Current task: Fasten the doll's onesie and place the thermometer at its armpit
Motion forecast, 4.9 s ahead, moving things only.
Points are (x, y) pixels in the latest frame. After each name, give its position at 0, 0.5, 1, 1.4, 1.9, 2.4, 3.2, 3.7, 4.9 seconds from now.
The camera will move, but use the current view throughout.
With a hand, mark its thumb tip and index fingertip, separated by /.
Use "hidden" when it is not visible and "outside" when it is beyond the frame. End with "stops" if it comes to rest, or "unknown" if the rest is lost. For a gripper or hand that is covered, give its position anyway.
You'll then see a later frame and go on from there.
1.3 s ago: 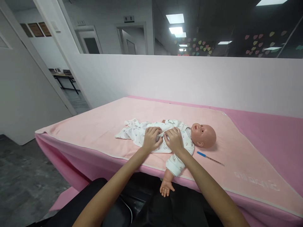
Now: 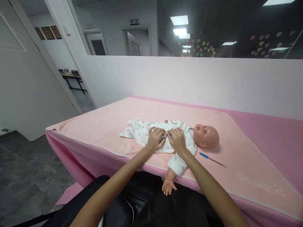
left hand: (164, 137)/(165, 137) (160, 130)/(158, 136) (158, 130)/(155, 135) (156, 128)/(154, 133) (154, 127)/(155, 130) stops
right hand: (167, 133)/(167, 135) (170, 131)/(170, 134) (173, 130)/(173, 133) (175, 129)/(174, 130) stops

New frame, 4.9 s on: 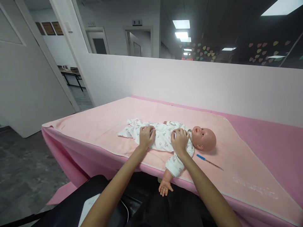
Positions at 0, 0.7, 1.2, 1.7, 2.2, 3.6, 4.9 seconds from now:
right hand: (175, 132)/(173, 133) (174, 132)/(173, 133) (174, 132)/(173, 132) (175, 132)/(173, 132) (175, 132)/(173, 133) (166, 137)/(163, 137) (165, 137)/(164, 132)

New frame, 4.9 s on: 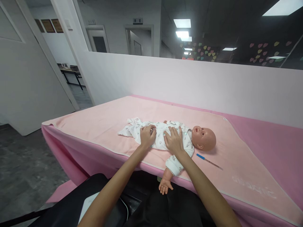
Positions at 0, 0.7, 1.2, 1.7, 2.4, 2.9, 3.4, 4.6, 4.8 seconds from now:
thermometer with blue cap: (208, 161) (208, 161) (208, 161) (209, 160) (216, 158) (216, 160) hidden (236, 166) (231, 166)
right hand: (165, 136)/(164, 131) (172, 133)/(171, 129) (178, 142)/(176, 136) (216, 164)/(214, 164) (213, 155)/(214, 160) (212, 158)/(211, 163) (215, 158)/(213, 167) (225, 160)/(215, 162) (228, 160)/(216, 161)

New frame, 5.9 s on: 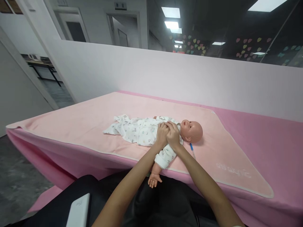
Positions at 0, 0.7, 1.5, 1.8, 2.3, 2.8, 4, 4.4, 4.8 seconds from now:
left hand: (171, 128)/(172, 128) (173, 129)/(173, 127) (173, 129)/(173, 128) (173, 128)/(173, 127) (172, 128)/(173, 126) (172, 128)/(172, 127) (164, 126)/(166, 125) (163, 130)/(164, 129) (162, 130)/(165, 129)
right hand: (171, 130)/(164, 123) (172, 132)/(168, 124) (175, 130)/(171, 124) (176, 129)/(172, 126) (175, 129)/(172, 125) (175, 129)/(171, 125) (177, 127)/(175, 125) (174, 128)/(171, 125) (168, 131)/(165, 131)

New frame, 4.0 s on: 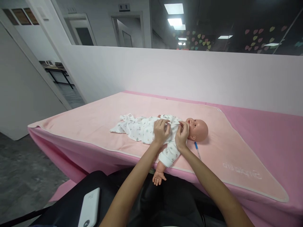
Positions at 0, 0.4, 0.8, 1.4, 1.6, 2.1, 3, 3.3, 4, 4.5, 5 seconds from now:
left hand: (168, 124)/(170, 123) (167, 128)/(168, 127) (166, 129)/(168, 127) (165, 130)/(166, 130) (165, 129)/(166, 130) (167, 129)/(168, 128) stops
right hand: (181, 126)/(178, 123) (178, 126)/(175, 123) (172, 129)/(169, 130) (174, 129)/(170, 128) (173, 129)/(170, 127) (170, 128)/(169, 127) stops

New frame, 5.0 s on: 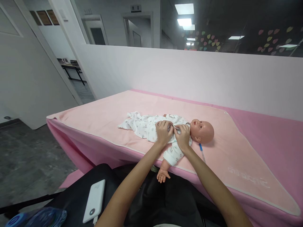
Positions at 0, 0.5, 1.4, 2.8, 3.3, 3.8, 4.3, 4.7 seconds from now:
white patterned onesie: (158, 129) (158, 129) (157, 128) (163, 134) (160, 129) (159, 130) (160, 130) (161, 128)

